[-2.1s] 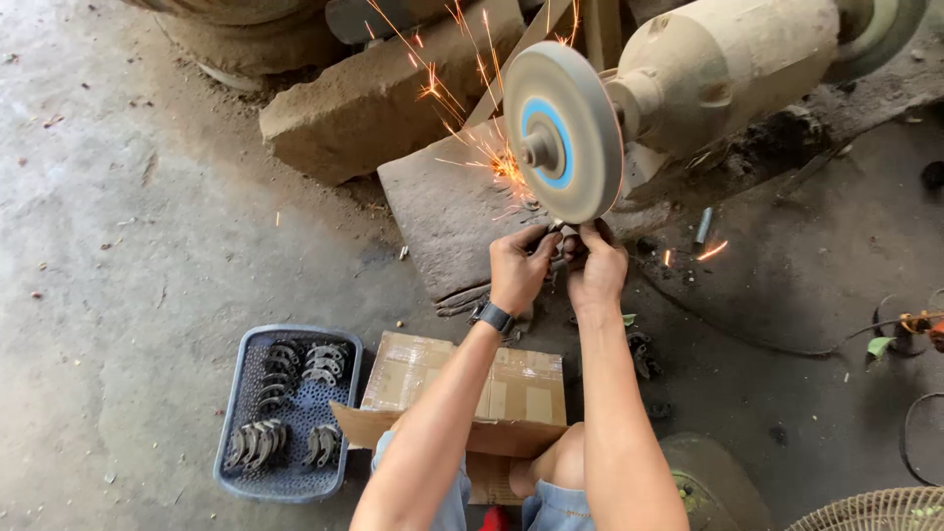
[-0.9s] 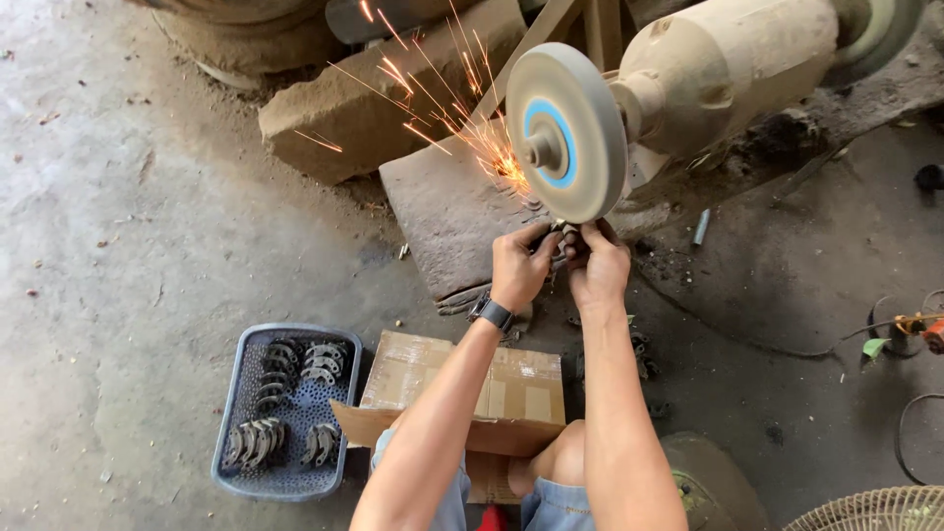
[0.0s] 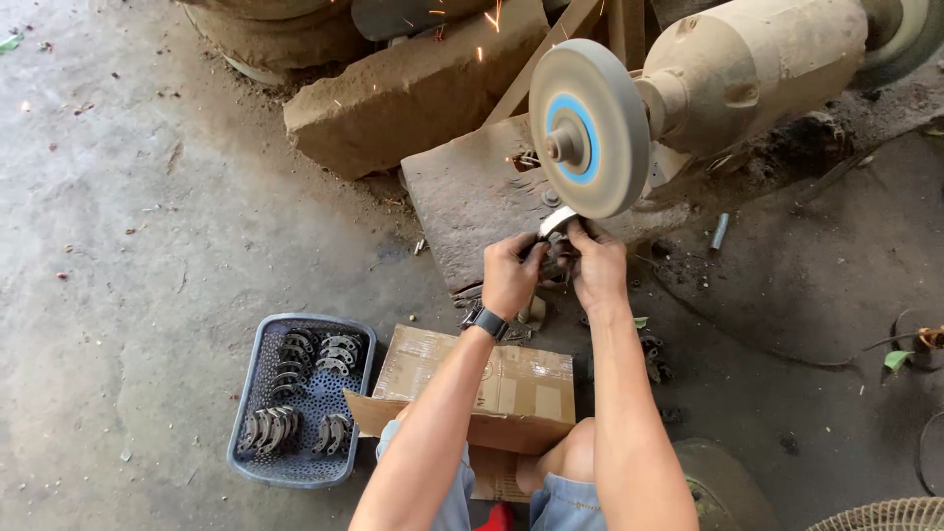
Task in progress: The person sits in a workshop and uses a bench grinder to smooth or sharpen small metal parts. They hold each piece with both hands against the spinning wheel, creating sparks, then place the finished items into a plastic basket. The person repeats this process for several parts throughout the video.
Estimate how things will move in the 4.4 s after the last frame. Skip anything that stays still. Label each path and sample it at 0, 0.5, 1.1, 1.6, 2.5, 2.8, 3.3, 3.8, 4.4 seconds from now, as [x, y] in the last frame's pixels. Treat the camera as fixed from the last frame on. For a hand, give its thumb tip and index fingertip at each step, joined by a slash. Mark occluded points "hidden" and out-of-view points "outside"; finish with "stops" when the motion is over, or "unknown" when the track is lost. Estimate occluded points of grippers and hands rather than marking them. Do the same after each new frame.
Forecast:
curved metal brake shoe: [558, 221] [581, 228] [582, 225] [575, 230] [553, 218] [551, 212] [524, 208] [537, 213] [521, 204]
left hand: [544, 244]/[541, 236] [574, 226]/[574, 219] [572, 227]/[569, 217] [568, 229]/[565, 215] [543, 229]/[539, 219] [537, 225]/[533, 215] [501, 227]/[501, 213] [522, 235]/[520, 223] [498, 225]/[499, 212]
right hand: [572, 221]/[565, 216] [604, 212]/[598, 203] [604, 211]/[596, 209] [602, 214]/[595, 207] [575, 219]/[567, 215] [569, 218]/[561, 211] [538, 215]/[528, 210] [553, 216]/[547, 209] [533, 213]/[524, 206]

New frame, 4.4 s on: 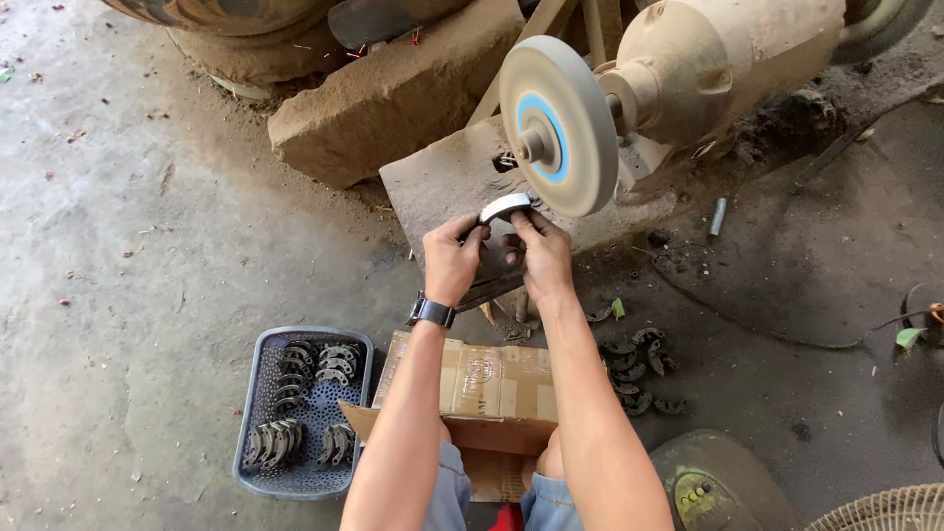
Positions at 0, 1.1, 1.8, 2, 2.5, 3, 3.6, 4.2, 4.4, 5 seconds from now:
curved metal brake shoe: [504, 207] [521, 214] [494, 216] [516, 224] [533, 223] [544, 220] [542, 219] [530, 222] [543, 221] [530, 217]
left hand: [482, 228]/[483, 215] [507, 228]/[502, 219] [469, 228]/[467, 215] [491, 236]/[490, 222] [513, 235]/[509, 223] [521, 222]/[520, 219] [525, 232]/[524, 226] [506, 244]/[507, 233] [512, 232]/[519, 218] [507, 232]/[509, 216]
right hand: [517, 214]/[509, 208] [541, 219]/[534, 216] [509, 224]/[499, 217] [529, 231]/[523, 222] [551, 228]/[543, 223] [562, 226]/[549, 224] [562, 220]/[551, 219] [547, 224]/[536, 220] [558, 223]/[546, 219] [552, 216]/[542, 212]

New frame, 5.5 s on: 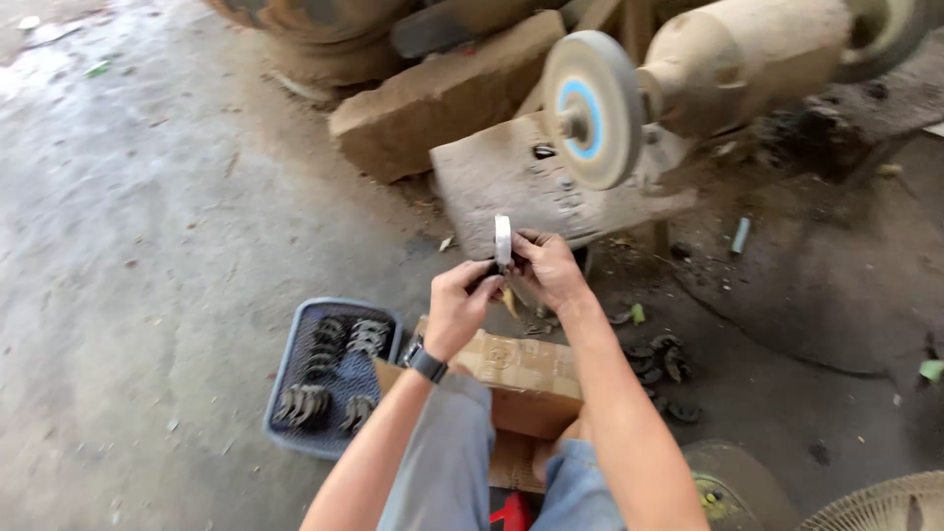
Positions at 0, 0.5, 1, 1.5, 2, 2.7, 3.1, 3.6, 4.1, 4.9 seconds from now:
curved metal brake shoe: [503, 242] [476, 289] [487, 306] [457, 303] [399, 310] [550, 235] [553, 214] [544, 208] stops
left hand: [497, 278]/[500, 269] [478, 336]/[480, 325] [484, 354]/[484, 337] [459, 350]/[453, 323] [399, 347]/[395, 324] [525, 247]/[526, 243] [533, 232]/[532, 227] [529, 224]/[528, 218] [518, 217]/[518, 212] [522, 222]/[520, 216]
right hand: [512, 234]/[504, 241] [487, 277]/[476, 284] [499, 294]/[487, 295] [464, 288]/[457, 292] [406, 300]/[404, 295] [563, 241]/[558, 234] [564, 220]/[561, 215] [561, 215]/[558, 208] [551, 211]/[545, 205] [553, 213]/[548, 207]

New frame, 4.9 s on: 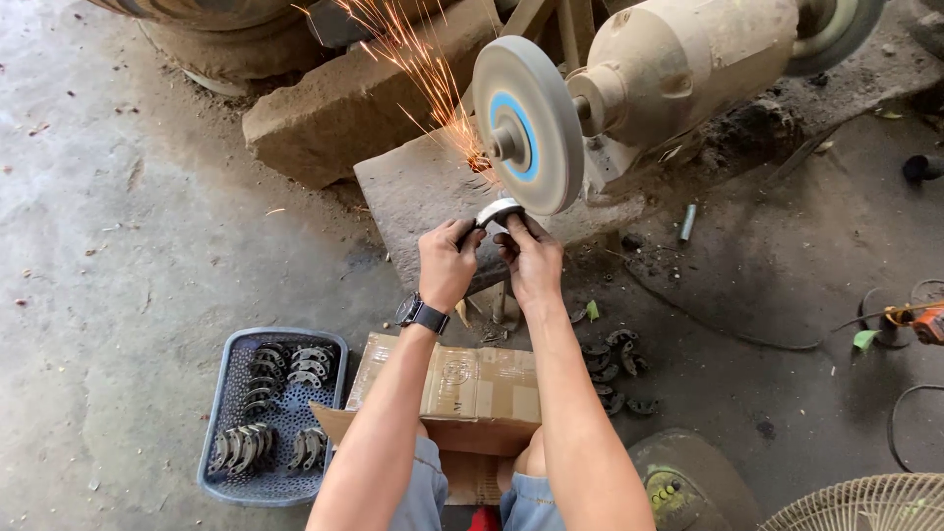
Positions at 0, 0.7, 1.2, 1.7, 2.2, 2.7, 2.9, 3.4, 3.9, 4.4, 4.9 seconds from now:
curved metal brake shoe: [499, 211] [402, 265] [165, 375] [274, 356] hidden hidden hidden hidden hidden hidden hidden
curved metal brake shoe: [577, 314] [577, 314] [577, 314] [577, 314] [577, 314] [577, 314] [577, 314] [577, 314] [590, 307] [645, 318] [648, 309]
left hand: [480, 233]/[477, 225] [390, 309]/[398, 289] [187, 389]/[183, 380] [286, 357]/[284, 359] [262, 329]/[258, 330] [471, 301]/[474, 283] [607, 342]/[610, 312] [606, 349]/[612, 318] [581, 349]/[584, 320] [583, 334]/[588, 304] [602, 312]/[603, 288]
right hand: [513, 218]/[507, 210] [419, 253]/[407, 255] [281, 326]/[278, 319] [280, 315]/[281, 311] [274, 303]/[274, 300] [507, 269]/[498, 260] [652, 273]/[643, 272] [590, 307]/[603, 312] [574, 305]/[577, 313] [615, 329]/[631, 325] [621, 313]/[621, 313]

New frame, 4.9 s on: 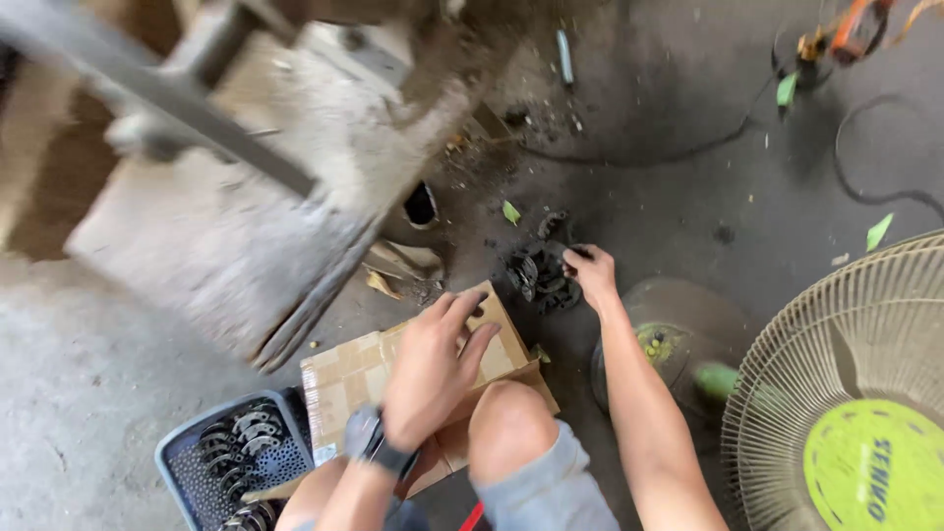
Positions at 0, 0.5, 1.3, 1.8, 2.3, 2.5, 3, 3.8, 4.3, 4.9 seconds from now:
curved metal brake shoe: [578, 254] [418, 367] [322, 345] [304, 350] [324, 346] [312, 348] [315, 353] [332, 349] [338, 345] [317, 345]
left hand: [494, 330]/[485, 293] [438, 345]/[425, 315] [330, 330]/[328, 316] [312, 330]/[306, 320] [329, 320]/[323, 308] [321, 323]/[320, 313] [329, 326]/[327, 319] [349, 328]/[347, 311] [356, 315]/[362, 304] [348, 324]/[351, 317]
right hand: [565, 250]/[566, 249] [493, 277]/[474, 289] [401, 274]/[392, 266] [394, 271]/[385, 265] [410, 263]/[396, 257] [395, 270]/[382, 266] [400, 270]/[383, 271] [419, 269]/[405, 269] [423, 260]/[405, 269] [412, 269]/[401, 268]

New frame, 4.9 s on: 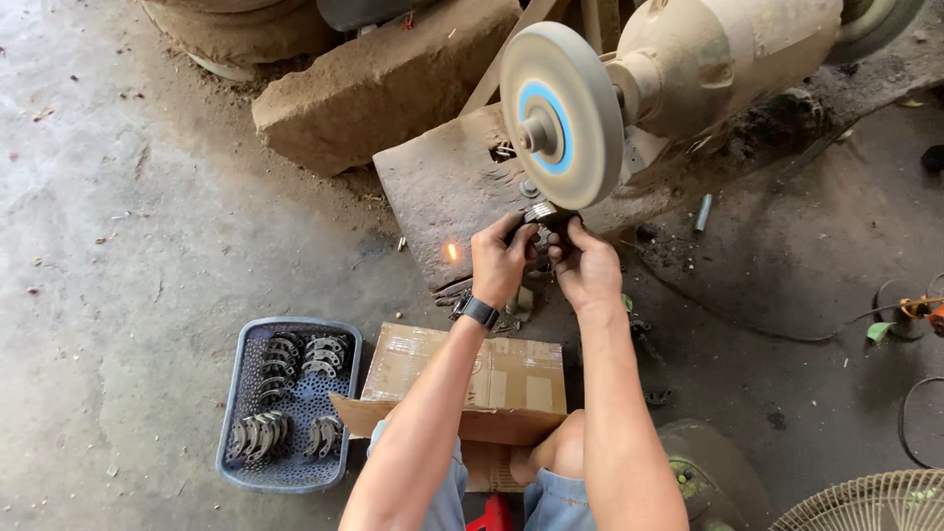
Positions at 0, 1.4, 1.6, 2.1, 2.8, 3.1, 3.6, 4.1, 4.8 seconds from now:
curved metal brake shoe: [546, 214] [539, 218] [523, 214] [535, 221] [518, 217] [528, 216] [517, 214] [523, 214] [511, 213]
left hand: [532, 225]/[533, 223] [530, 222]/[523, 209] [513, 229]/[508, 213] [521, 232]/[516, 218] [506, 230]/[500, 215] [512, 236]/[507, 220] [506, 233]/[500, 223] [512, 236]/[506, 225] [494, 237]/[491, 224]
right hand: [578, 217]/[567, 214] [571, 214]/[562, 210] [555, 213]/[549, 205] [566, 224]/[556, 217] [550, 218]/[541, 213] [555, 220]/[549, 213] [545, 216]/[542, 208] [552, 215]/[548, 208] [536, 216]/[528, 208]

